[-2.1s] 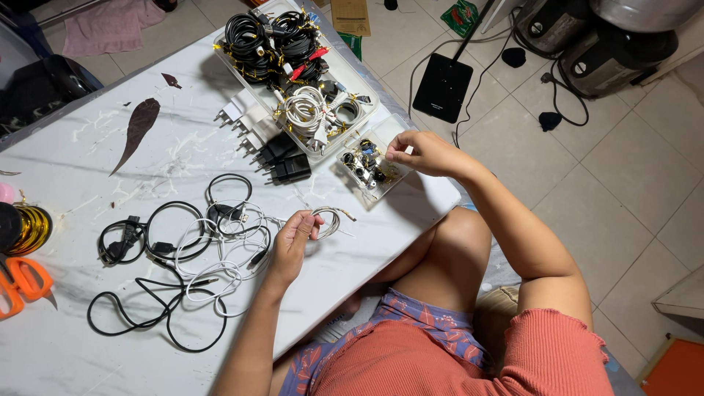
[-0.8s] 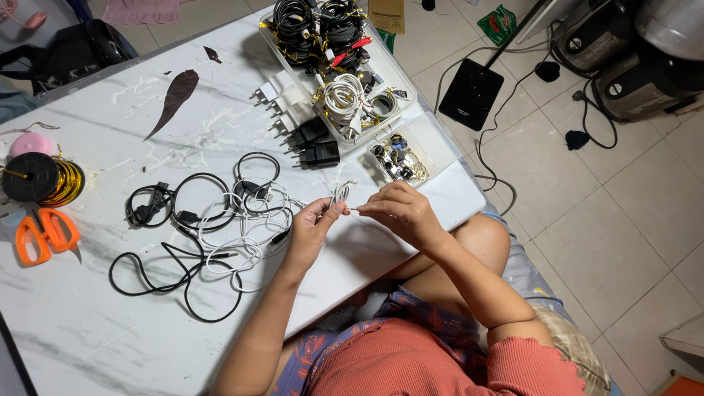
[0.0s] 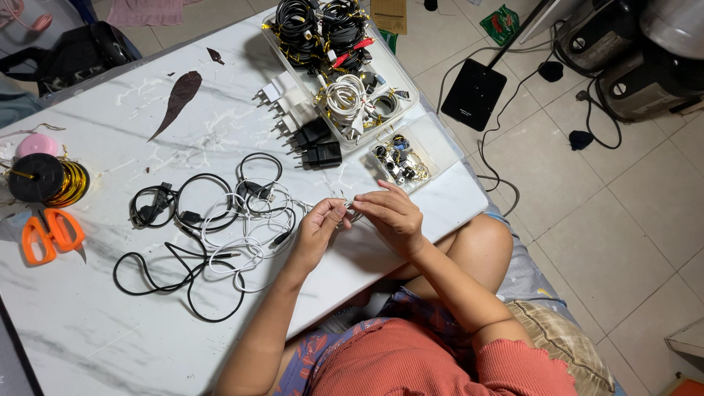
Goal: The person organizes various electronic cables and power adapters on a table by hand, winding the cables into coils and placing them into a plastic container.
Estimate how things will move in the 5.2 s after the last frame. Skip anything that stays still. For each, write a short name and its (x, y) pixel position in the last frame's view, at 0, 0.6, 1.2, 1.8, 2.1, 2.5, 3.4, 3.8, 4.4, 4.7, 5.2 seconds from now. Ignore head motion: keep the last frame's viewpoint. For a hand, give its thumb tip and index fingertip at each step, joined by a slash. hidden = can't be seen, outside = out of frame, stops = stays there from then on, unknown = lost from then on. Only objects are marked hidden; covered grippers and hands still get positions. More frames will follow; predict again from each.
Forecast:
off-white charging cable: (350, 209) (351, 209) (360, 238) (346, 216) (346, 208) (342, 205) (342, 199) (342, 198) (339, 198) (338, 197) (350, 204)
white twist tie: (351, 205) (352, 204) (366, 222) (364, 208) (368, 197) hidden hidden hidden hidden hidden hidden
white twist tie: hidden hidden hidden hidden hidden hidden hidden hidden hidden (405, 156) (356, 200)
left hand: (340, 209)/(350, 206) (345, 214)/(347, 201) (350, 219)/(359, 211) (320, 207)/(330, 223) (320, 206)/(332, 221) (335, 216)/(344, 220) (342, 214)/(351, 211) (342, 212)/(353, 210) (342, 214)/(350, 213) (345, 217)/(350, 210) (350, 219)/(358, 217)
right hand: (359, 211)/(357, 203) (364, 207)/(360, 189) (377, 224)/(371, 218) (378, 207)/(370, 204) (391, 179)/(388, 173) (430, 173)/(426, 168) (415, 163)/(415, 159) (408, 156)/(411, 150) (411, 166)/(409, 158) (412, 161)/(412, 155) (360, 206)/(363, 199)

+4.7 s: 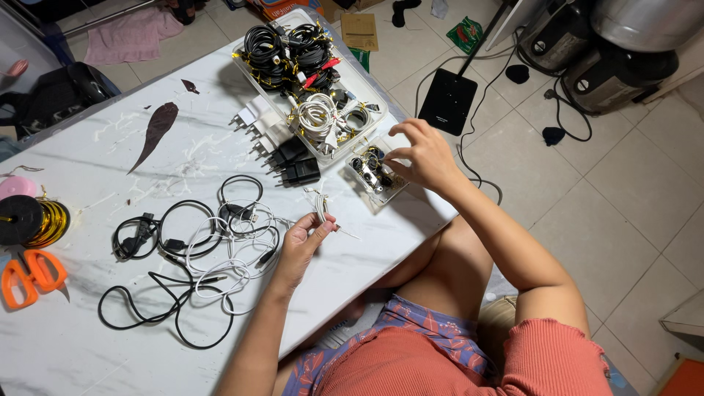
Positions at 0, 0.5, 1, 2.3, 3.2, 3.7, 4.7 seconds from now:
off-white charging cable: (321, 208) (333, 213) (335, 228) (342, 230) (335, 231) (334, 239) (326, 226)
white twist tie: (382, 162) (337, 208) (340, 215) (345, 225) (340, 225) (339, 233) (342, 222)
left hand: (329, 226)/(334, 220) (334, 228)/(342, 225) (325, 230)/(335, 233) (336, 235)/(338, 232) (337, 230)/(335, 227) (335, 241)/(332, 235) (315, 236)/(314, 227)
right hand: (389, 166)/(388, 160) (342, 214)/(343, 207) (351, 223)/(342, 216) (351, 231)/(351, 226) (353, 231)/(345, 222) (347, 241)/(344, 234) (351, 225)/(349, 220)

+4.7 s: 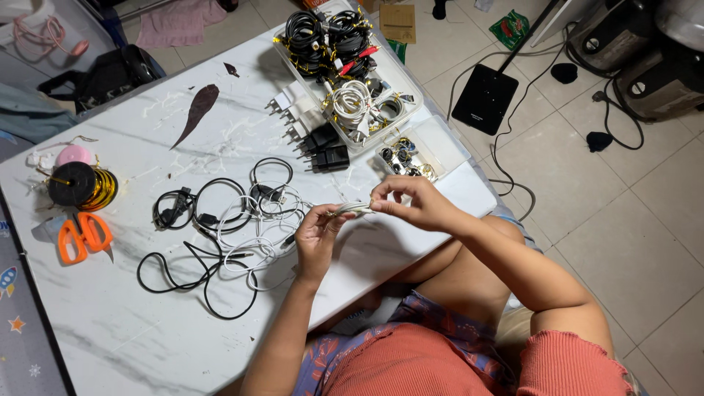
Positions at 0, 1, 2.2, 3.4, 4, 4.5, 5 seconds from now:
off-white charging cable: (352, 209) (350, 190) (417, 79) (354, 89) stops
white USB cable with gray plugs: (251, 242) (251, 242) (251, 242) (251, 242) (251, 242) (254, 227) (276, 185)
left hand: (341, 218)/(341, 209) (329, 203)/(335, 196) (362, 73)/(361, 72) (227, 175)/(225, 156) (193, 228)/(190, 217) (207, 196)/(213, 198) (232, 184)/(256, 175)
right hand: (377, 210)/(376, 205) (367, 191)/(362, 175) (425, 75)/(425, 64) (375, 93)/(384, 76) (266, 244)/(257, 235) (283, 216)/(277, 204) (284, 180)/(276, 152)

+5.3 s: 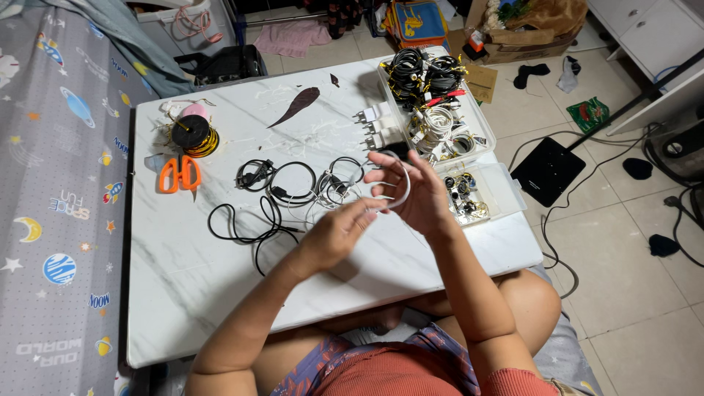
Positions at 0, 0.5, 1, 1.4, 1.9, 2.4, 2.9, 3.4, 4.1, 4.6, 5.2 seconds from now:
white USB cable with gray plugs: (391, 189) (394, 224) (410, 199) (369, 232) (392, 223) (357, 235) (389, 217) (343, 219) (355, 217) (367, 231) (379, 229)
left hand: (377, 218)/(386, 208) (366, 191)/(398, 203) (391, 236)/(376, 236) (357, 201)/(393, 187) (371, 219)/(399, 226) (325, 181)/(359, 175) (372, 213)/(394, 211) (330, 190)/(360, 197) (347, 195)/(376, 189) (345, 212)/(358, 235) (375, 221)/(389, 246)
right hand: (412, 155)/(375, 159) (412, 193)/(401, 221) (452, 170)/(438, 192) (388, 244)/(383, 266) (429, 195)/(415, 208) (385, 242)/(386, 261) (421, 200)/(405, 211) (396, 233)/(402, 249) (377, 252)/(375, 257) (405, 221)/(401, 226) (400, 216)/(385, 210)

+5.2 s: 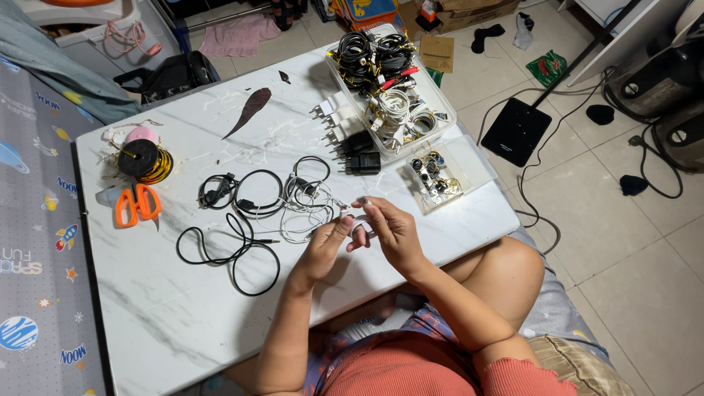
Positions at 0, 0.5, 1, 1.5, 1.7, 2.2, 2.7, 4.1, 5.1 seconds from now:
white USB cable with gray plugs: (356, 221) (349, 214) (347, 217) (361, 215) (353, 216) (355, 219) (355, 218) (392, 213) (400, 218)
pale twist tie: hidden hidden hidden hidden hidden hidden hidden (459, 177) (428, 180)
left hand: (345, 217)/(365, 240) (326, 207)/(335, 226) (315, 208)/(333, 225) (345, 214)/(365, 223) (345, 211)/(362, 217) (339, 208)/(353, 189) (349, 213)/(359, 191) (386, 202)/(386, 199) (396, 210)/(397, 207)
right hand: (370, 208)/(354, 204) (366, 217)/(350, 213) (382, 206)/(365, 206) (372, 201)/(362, 191) (365, 212)/(356, 201) (367, 214)/(353, 202) (365, 214)/(360, 207) (466, 182)/(464, 177) (435, 179)/(430, 183)

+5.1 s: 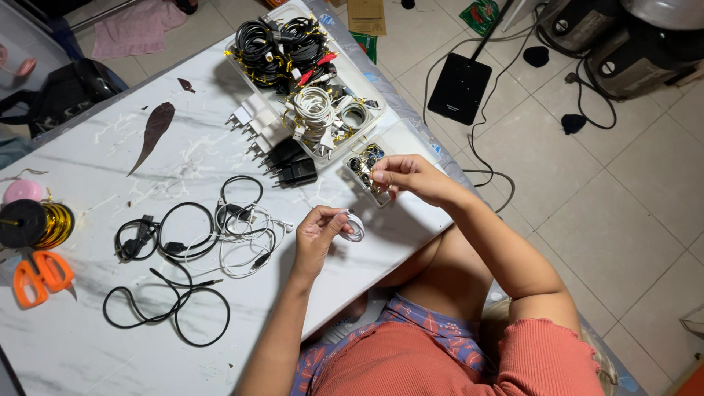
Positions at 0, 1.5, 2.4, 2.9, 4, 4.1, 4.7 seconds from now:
white USB cable with gray plugs: (350, 225) (337, 215) (333, 216) (336, 219) (342, 237) (344, 237) (343, 210)
pale twist tie: (372, 179) (348, 204) (330, 203) (337, 209) (347, 221) (349, 221) (353, 208)
left hand: (343, 218)/(345, 214) (324, 206)/(327, 205) (328, 212)/(328, 201) (334, 215)/(334, 203) (349, 228)/(337, 200) (351, 230)/(338, 201) (357, 231)/(320, 189)
right hand: (379, 177)/(374, 181) (364, 207)/(361, 200) (344, 222)/(336, 215) (349, 231)/(332, 228) (361, 226)/(352, 218) (364, 227)/(350, 222) (370, 218)/(369, 214)

